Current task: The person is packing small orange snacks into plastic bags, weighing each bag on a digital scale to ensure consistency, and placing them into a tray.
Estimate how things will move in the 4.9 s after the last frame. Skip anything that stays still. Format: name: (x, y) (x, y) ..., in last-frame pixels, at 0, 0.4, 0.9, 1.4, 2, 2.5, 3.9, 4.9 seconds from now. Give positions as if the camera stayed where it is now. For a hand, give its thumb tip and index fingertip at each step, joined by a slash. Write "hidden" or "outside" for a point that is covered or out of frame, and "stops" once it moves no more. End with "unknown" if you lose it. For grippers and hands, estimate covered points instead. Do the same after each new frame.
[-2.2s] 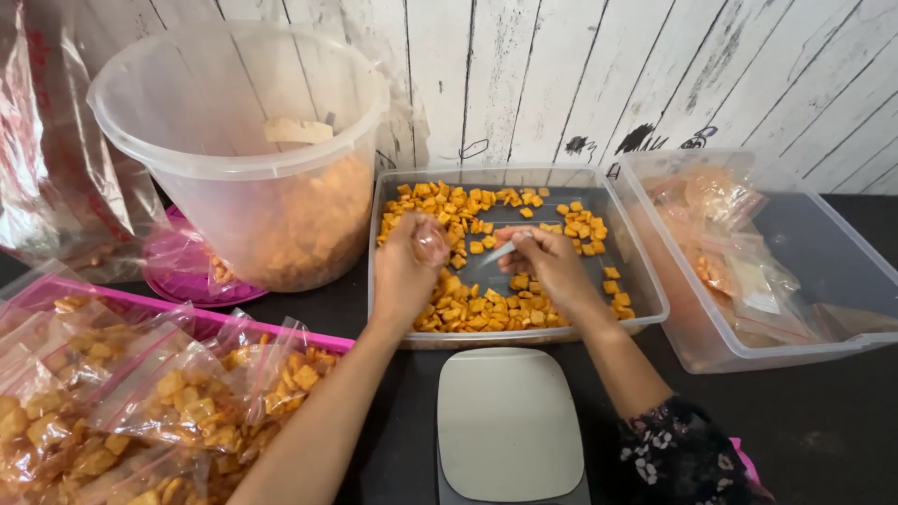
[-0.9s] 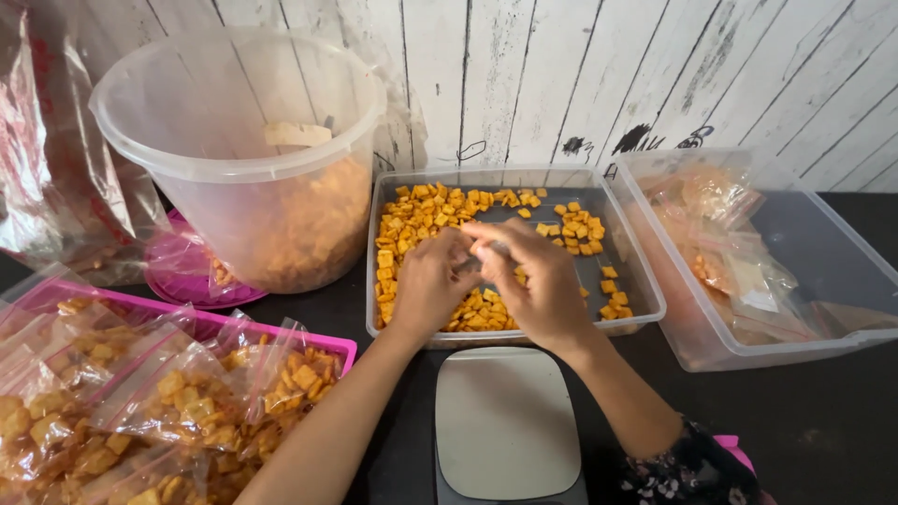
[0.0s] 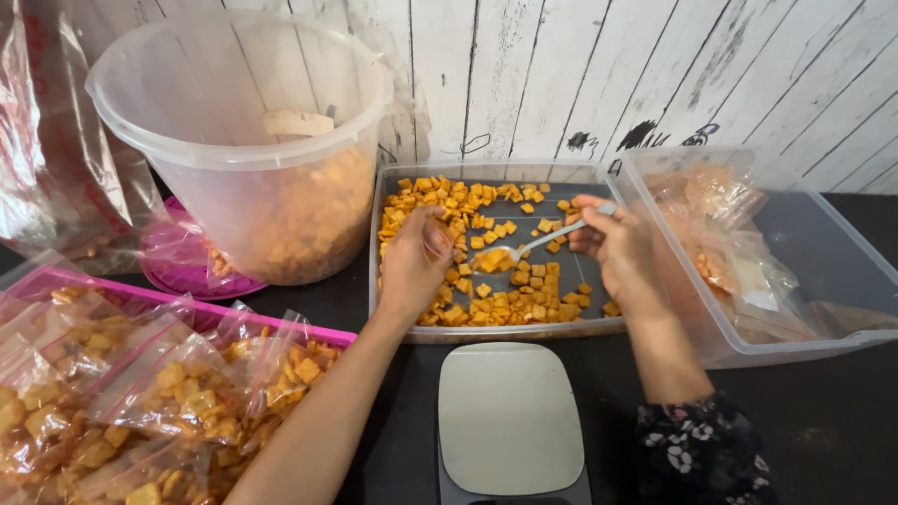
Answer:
metal spoon: (540, 241) (507, 235) (552, 213) (524, 251) (498, 236) (563, 228) (523, 267) (523, 267)
small clear zip bag: (439, 247) (461, 258) (450, 260) (432, 250) (454, 254) (452, 274) (494, 408) (492, 410)
left hand: (456, 251)/(444, 215) (483, 274)/(473, 233) (457, 218)/(456, 199) (466, 231)/(449, 197) (488, 267)/(475, 211) (453, 218)/(475, 207) (481, 352)/(482, 329) (480, 380)/(491, 339)
right hand: (586, 210)/(580, 199) (539, 215)/(534, 194) (602, 191)/(592, 183) (566, 217)/(559, 207) (524, 221)/(516, 198) (614, 193)/(618, 173) (524, 337)/(522, 329) (493, 363)/(492, 340)

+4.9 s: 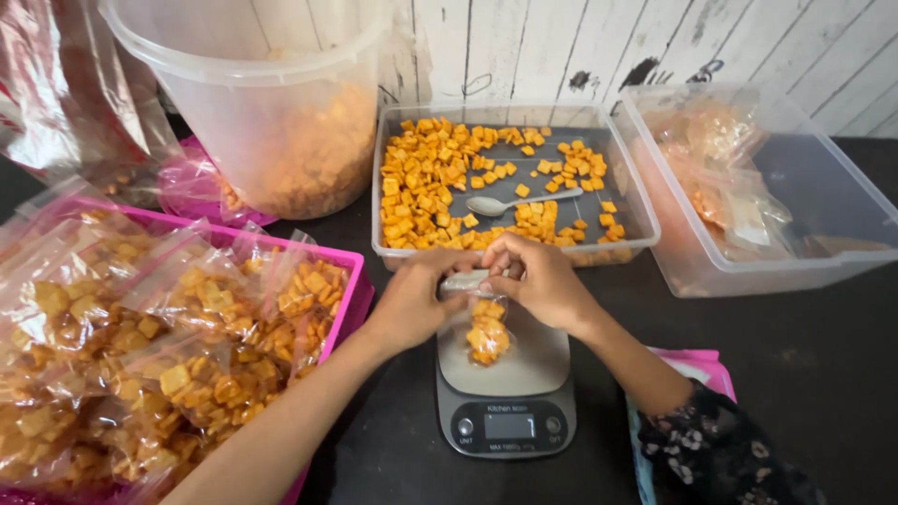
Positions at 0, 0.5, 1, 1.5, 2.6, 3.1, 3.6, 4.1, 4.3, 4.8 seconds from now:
small clear zip bag: (484, 323) (458, 258) (234, 282) hidden hidden hidden hidden hidden hidden hidden
small clear zip bag: hidden hidden hidden hidden hidden (517, 170) (490, 151) (481, 169) stops
left hand: (473, 297)/(484, 259) (451, 242)/(454, 240) (202, 238)/(221, 234) (239, 272)/(174, 193) (460, 216)/(455, 179) (517, 184)/(512, 148) (464, 171)/(457, 154) (475, 186)/(477, 199) (471, 183)/(466, 201) (495, 192)/(485, 165)
right hand: (487, 285)/(486, 263) (448, 229)/(449, 223) (508, 177)/(508, 178) (520, 176)/(520, 176) (713, 203)/(717, 190) (530, 179)/(534, 164) (512, 174)/(520, 175) (491, 183)/(503, 183) (483, 202)/(486, 202) (496, 188)/(483, 178)

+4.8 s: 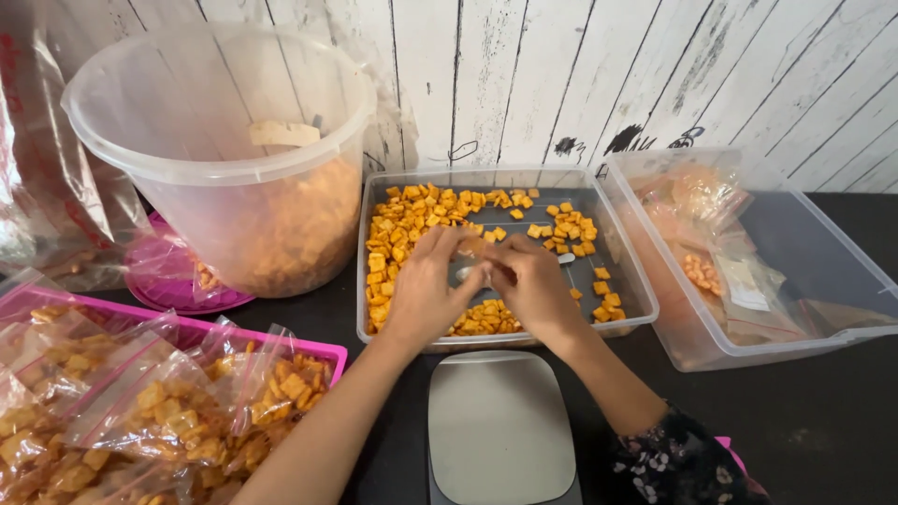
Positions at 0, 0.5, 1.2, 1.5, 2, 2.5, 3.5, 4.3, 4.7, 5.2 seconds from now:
metal spoon: (558, 260) (558, 260) (520, 251) (593, 244) (542, 253) (487, 256) (532, 245) (552, 212) (508, 269) (542, 227)
small clear zip bag: (473, 252) (482, 258) (445, 272) (449, 284) (444, 268) (460, 279) (444, 270) (439, 261) (436, 284) (439, 262)
left hand: (488, 272)/(477, 243) (479, 279)/(481, 252) (448, 286)/(446, 268) (445, 298)/(444, 284) (450, 279)/(446, 263) (475, 291)/(462, 266) (455, 285)/(449, 262) (457, 241)/(452, 208) (454, 238)/(460, 209) (457, 260)/(455, 221)
right hand: (489, 262)/(475, 252) (492, 249)/(490, 238) (558, 277)/(552, 258) (616, 192)/(601, 195) (578, 218)/(568, 208) (506, 234)/(494, 214) (589, 208)/(581, 194) (602, 193)/(589, 182) (539, 229)/(526, 220) (607, 194)/(599, 177)

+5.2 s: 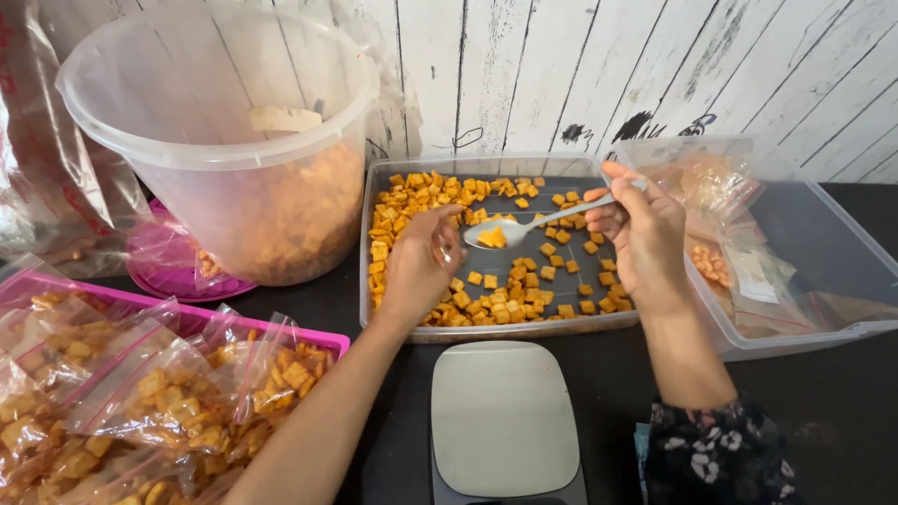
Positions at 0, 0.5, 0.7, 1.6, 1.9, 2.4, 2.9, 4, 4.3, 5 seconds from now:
metal spoon: (550, 217) (567, 194) (544, 238) (508, 255) stops
small clear zip bag: (445, 252) (449, 251) (459, 273) (505, 381) (489, 422) (489, 421) (489, 421) outside outside hidden
left hand: (462, 251)/(460, 211) (473, 242)/(467, 202) (456, 226)/(474, 206) (476, 361)/(486, 334) (473, 368)/(478, 341) (458, 341)/(458, 318) (467, 374)/(466, 343) (24, 493)/(36, 494) outside (459, 258)/(447, 221)
right hand: (618, 184)/(610, 167) (632, 174)/(626, 152) (596, 211)/(601, 186) (499, 341)/(498, 331) (504, 379)/(496, 357) (536, 322)/(533, 315) (533, 328)/(529, 322) (482, 250)/(481, 249) (487, 254)/(485, 252) (638, 187)/(640, 167)

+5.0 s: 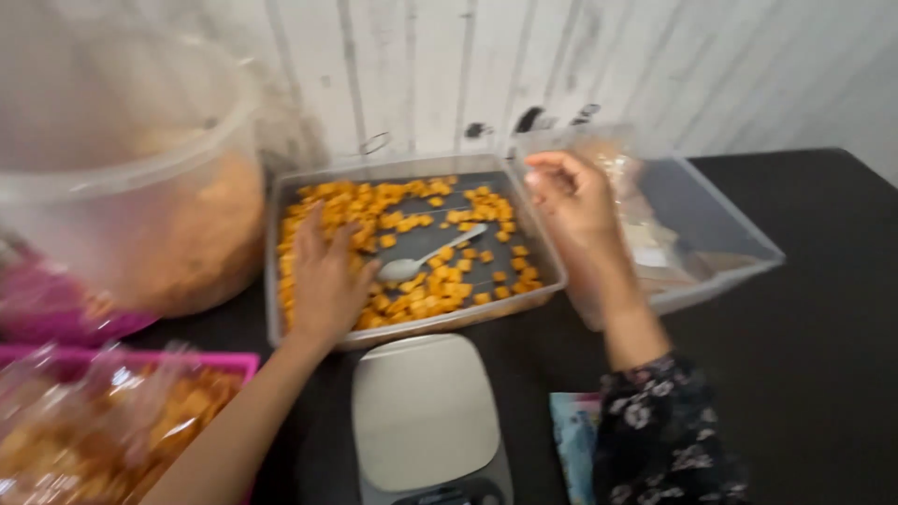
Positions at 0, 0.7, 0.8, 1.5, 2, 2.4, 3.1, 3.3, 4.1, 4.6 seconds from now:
small clear zip bag: hidden hidden hidden (583, 172) (412, 237) (405, 260) (388, 230) (386, 254) (371, 250) (374, 261)
left hand: (376, 264)/(359, 229) (376, 287)/(360, 252) (376, 288)/(360, 253) (380, 291)/(366, 258) (433, 275)/(408, 221) (378, 240)/(384, 241) (397, 253)/(400, 248) (393, 263)/(375, 266) (383, 246)/(347, 234) (369, 255)/(363, 246)
right hand: (532, 179)/(531, 160) (602, 222)/(580, 212) (602, 212)/(586, 201) (596, 165)/(594, 167) (425, 220)/(426, 209) (435, 216)/(435, 224) (416, 238)/(423, 230) (407, 251)/(412, 242) (365, 286)/(387, 257) (397, 280)/(388, 274)

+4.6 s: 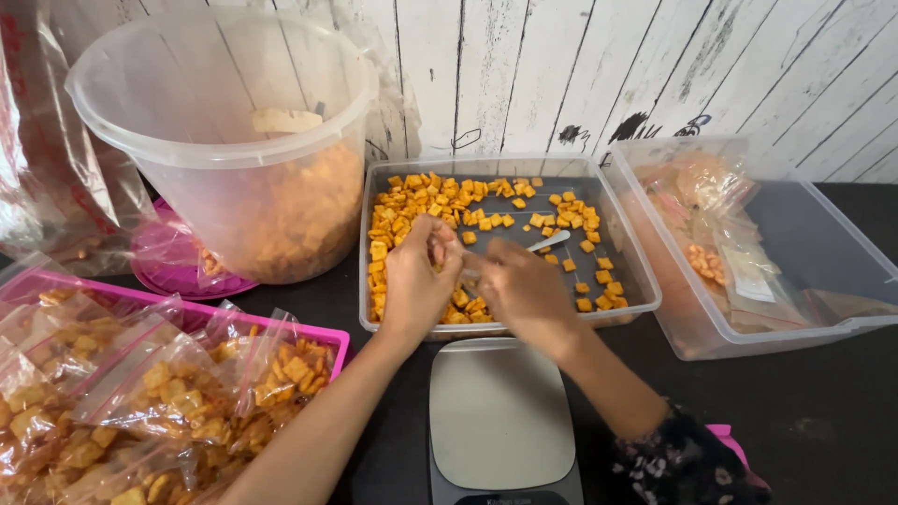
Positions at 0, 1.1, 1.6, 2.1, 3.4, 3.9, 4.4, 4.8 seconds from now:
metal spoon: (542, 244) (509, 259) (502, 272) (489, 193) (521, 267) (510, 240) (568, 222) (541, 256)
small clear zip bag: (457, 258) (401, 223) (375, 220) (362, 220) (448, 273) stops
left hand: (453, 252)/(450, 242) (435, 231)/(399, 196) (408, 211)/(367, 187) (388, 204)/(350, 183) (447, 291)/(449, 257) (459, 291)/(450, 257) (456, 288)/(450, 256) (454, 296)/(447, 264)
right hand: (477, 280)/(470, 273) (545, 261)/(532, 248) (534, 262)/(523, 252) (518, 207)/(517, 211) (534, 237)/(525, 232) (549, 210)/(548, 196) (604, 188)/(597, 181) (564, 222)/(557, 216)

